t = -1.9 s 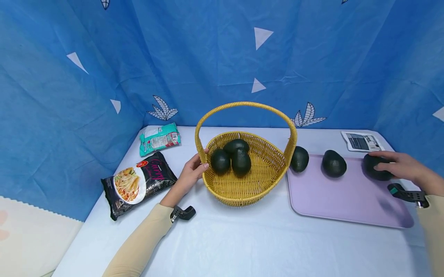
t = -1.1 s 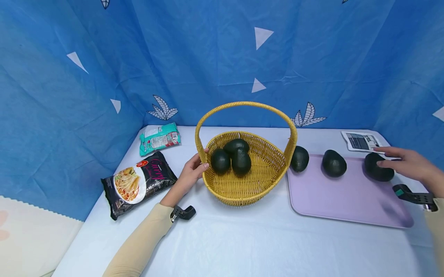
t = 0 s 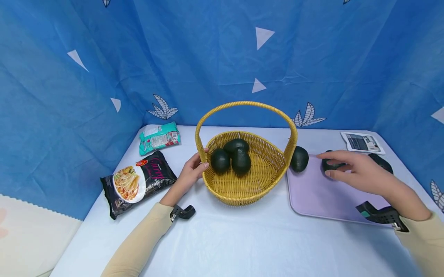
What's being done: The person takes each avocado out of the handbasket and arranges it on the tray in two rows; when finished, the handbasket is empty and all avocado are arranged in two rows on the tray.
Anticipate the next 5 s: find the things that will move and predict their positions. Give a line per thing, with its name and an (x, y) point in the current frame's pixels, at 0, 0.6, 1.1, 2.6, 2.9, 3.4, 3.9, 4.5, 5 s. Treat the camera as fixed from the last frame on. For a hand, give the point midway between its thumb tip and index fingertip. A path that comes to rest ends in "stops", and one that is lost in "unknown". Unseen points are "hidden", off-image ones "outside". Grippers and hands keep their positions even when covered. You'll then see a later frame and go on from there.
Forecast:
dark green avocado: (241, 162) (241, 162) (241, 162) (242, 167) (242, 168) (241, 168) (243, 169) (270, 172) (297, 181)
right hand: (324, 165) (268, 171) (249, 164) (236, 169) (235, 170) (234, 169) (239, 165) (269, 169) (297, 177)

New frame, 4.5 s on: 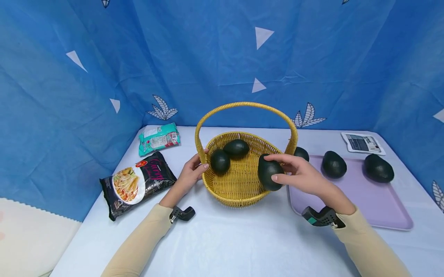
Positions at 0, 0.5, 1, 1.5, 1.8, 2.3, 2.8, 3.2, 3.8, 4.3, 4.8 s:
dark green avocado: (271, 173) (298, 182) (305, 188) (303, 196) (303, 197) (303, 196) (303, 197) (303, 198) (302, 201) stops
right hand: (269, 169) (297, 178) (304, 183) (299, 192) (298, 192) (299, 190) (300, 190) (304, 186) (303, 175) (258, 163) (235, 152)

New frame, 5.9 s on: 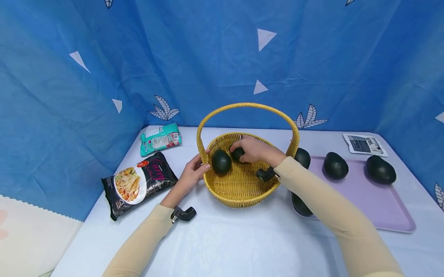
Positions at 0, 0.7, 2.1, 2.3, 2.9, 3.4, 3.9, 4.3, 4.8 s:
dark green avocado: (238, 154) (238, 154) (253, 163) (264, 167) (302, 177) (335, 179) (348, 192) (351, 200) (350, 202)
right hand: (235, 156) (233, 156) (248, 168) (258, 171) (297, 181) (334, 181) (345, 193) (349, 201) (347, 202)

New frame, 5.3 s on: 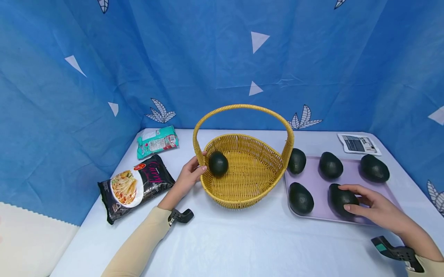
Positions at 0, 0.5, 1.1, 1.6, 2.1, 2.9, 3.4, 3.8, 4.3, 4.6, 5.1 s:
right hand: (344, 199) (347, 199) (349, 196) (351, 196) (350, 182) (283, 174) (241, 165) (224, 159) (217, 157) (214, 161) (215, 173)

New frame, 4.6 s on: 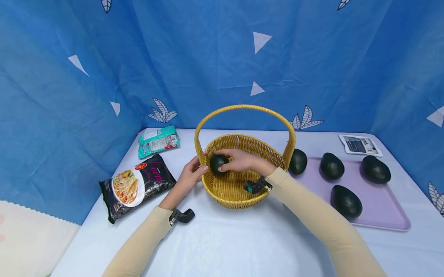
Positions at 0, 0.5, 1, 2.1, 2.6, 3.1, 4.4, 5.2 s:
dark green avocado: (219, 165) (222, 172) (223, 172) (251, 172) (284, 175) (311, 182) (380, 191) (392, 208)
right hand: (216, 161) (216, 173) (215, 174) (244, 173) (279, 176) (310, 182) (376, 185) (392, 202)

